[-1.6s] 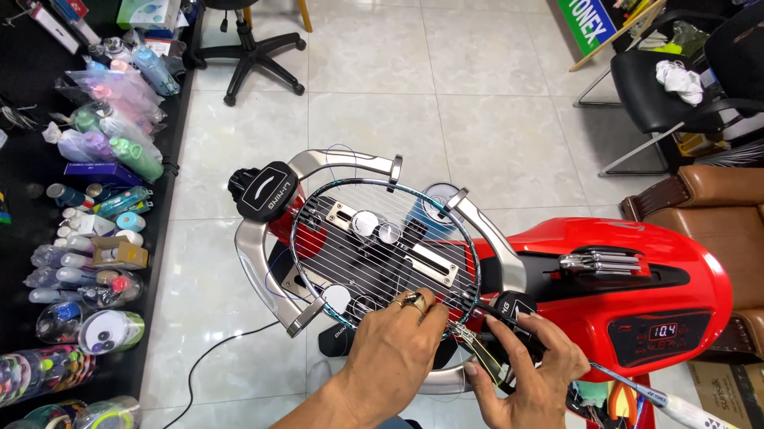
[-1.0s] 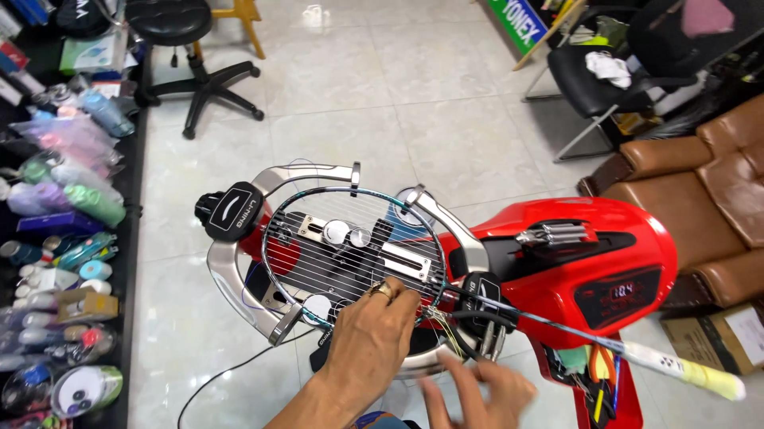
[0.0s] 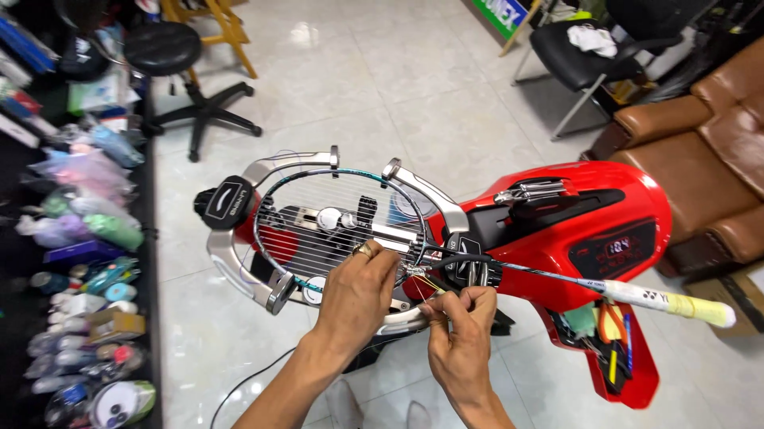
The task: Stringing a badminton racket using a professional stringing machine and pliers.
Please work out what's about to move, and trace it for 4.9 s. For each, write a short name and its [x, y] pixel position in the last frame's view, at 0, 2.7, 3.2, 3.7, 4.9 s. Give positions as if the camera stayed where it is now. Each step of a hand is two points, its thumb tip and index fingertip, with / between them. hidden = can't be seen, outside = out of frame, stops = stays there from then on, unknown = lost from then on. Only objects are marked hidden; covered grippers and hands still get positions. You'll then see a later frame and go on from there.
thin white racket string: hidden outside [403, 409] outside outside
right hand: [428, 309]/[432, 310] outside outside outside outside

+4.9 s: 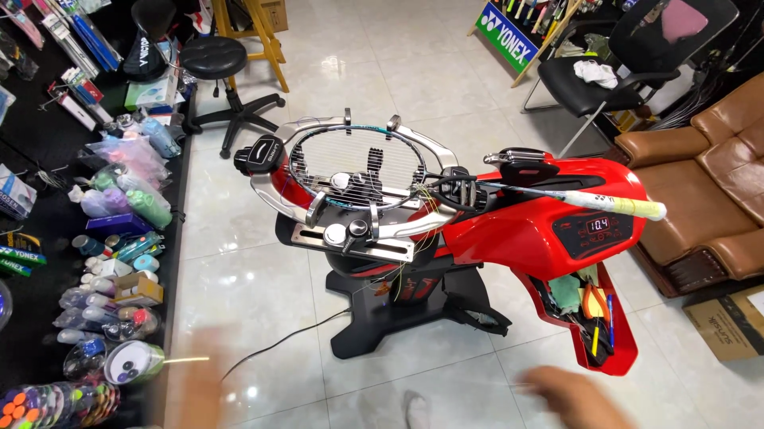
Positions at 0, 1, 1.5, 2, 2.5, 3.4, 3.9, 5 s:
thin white racket string: [477, 384] [411, 314] [395, 268] [386, 229] [385, 228] [383, 219] [388, 214] [413, 193]
right hand: [545, 388]/[533, 385] [428, 305]/[423, 294] [394, 296]/[385, 277] [410, 237]/[400, 217] unknown

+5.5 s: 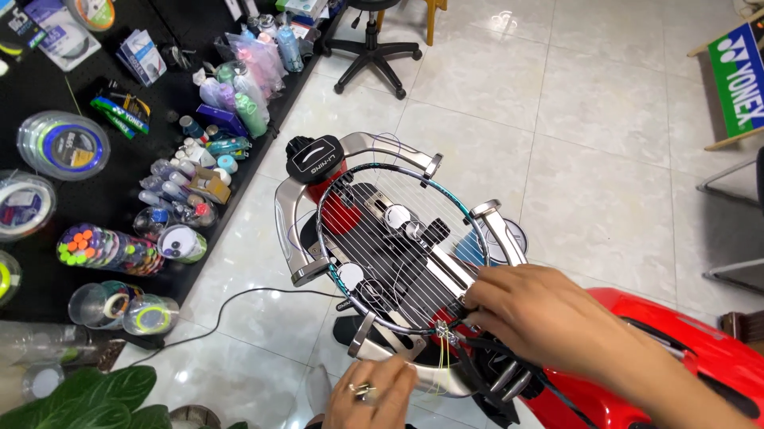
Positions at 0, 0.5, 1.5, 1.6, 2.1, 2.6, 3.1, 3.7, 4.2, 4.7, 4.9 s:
badminton racket: [409, 257] [411, 280] stops
silver racket mounting turntable: [400, 256] [404, 280] stops
thin white racket string: [420, 357] [394, 344] [382, 363] [382, 363] [386, 356] [388, 348] [391, 347] [391, 332] [403, 317] [425, 310] [388, 353]
left hand: [406, 383]/[406, 373] [388, 364]/[385, 352] [385, 382]/[380, 384] [385, 383]/[380, 383] [386, 376]/[381, 371] [389, 372]/[383, 360] [389, 373]/[384, 358] [393, 352]/[383, 335] [403, 313]/[387, 310] [427, 336]/[424, 310] [382, 367]/[382, 347]
right hand: [476, 334]/[481, 320] outside [391, 389]/[393, 340] [391, 390]/[392, 341] [391, 387]/[390, 341] [398, 384]/[395, 338] [396, 381]/[396, 339] [399, 386]/[395, 340] [407, 409]/[392, 344] [404, 402]/[386, 350] [405, 402]/[390, 346]

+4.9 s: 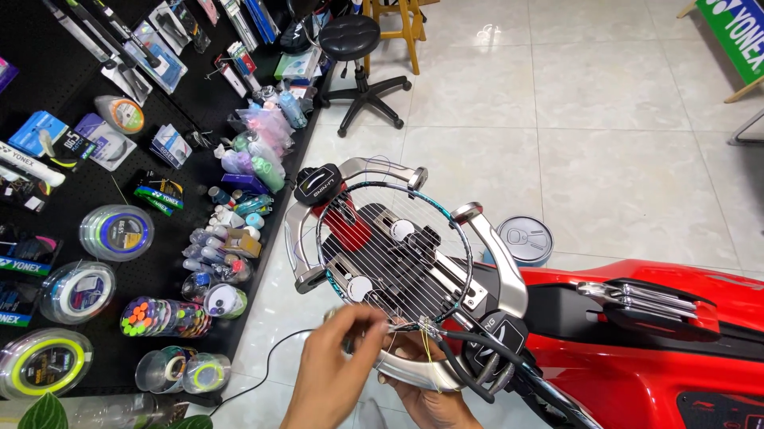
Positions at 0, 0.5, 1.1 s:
left hand: [385, 332]/[382, 317] [379, 359]/[383, 320] [388, 353]/[392, 313]
right hand: [416, 365]/[398, 324] [409, 355]/[403, 327] [421, 364]/[411, 334]

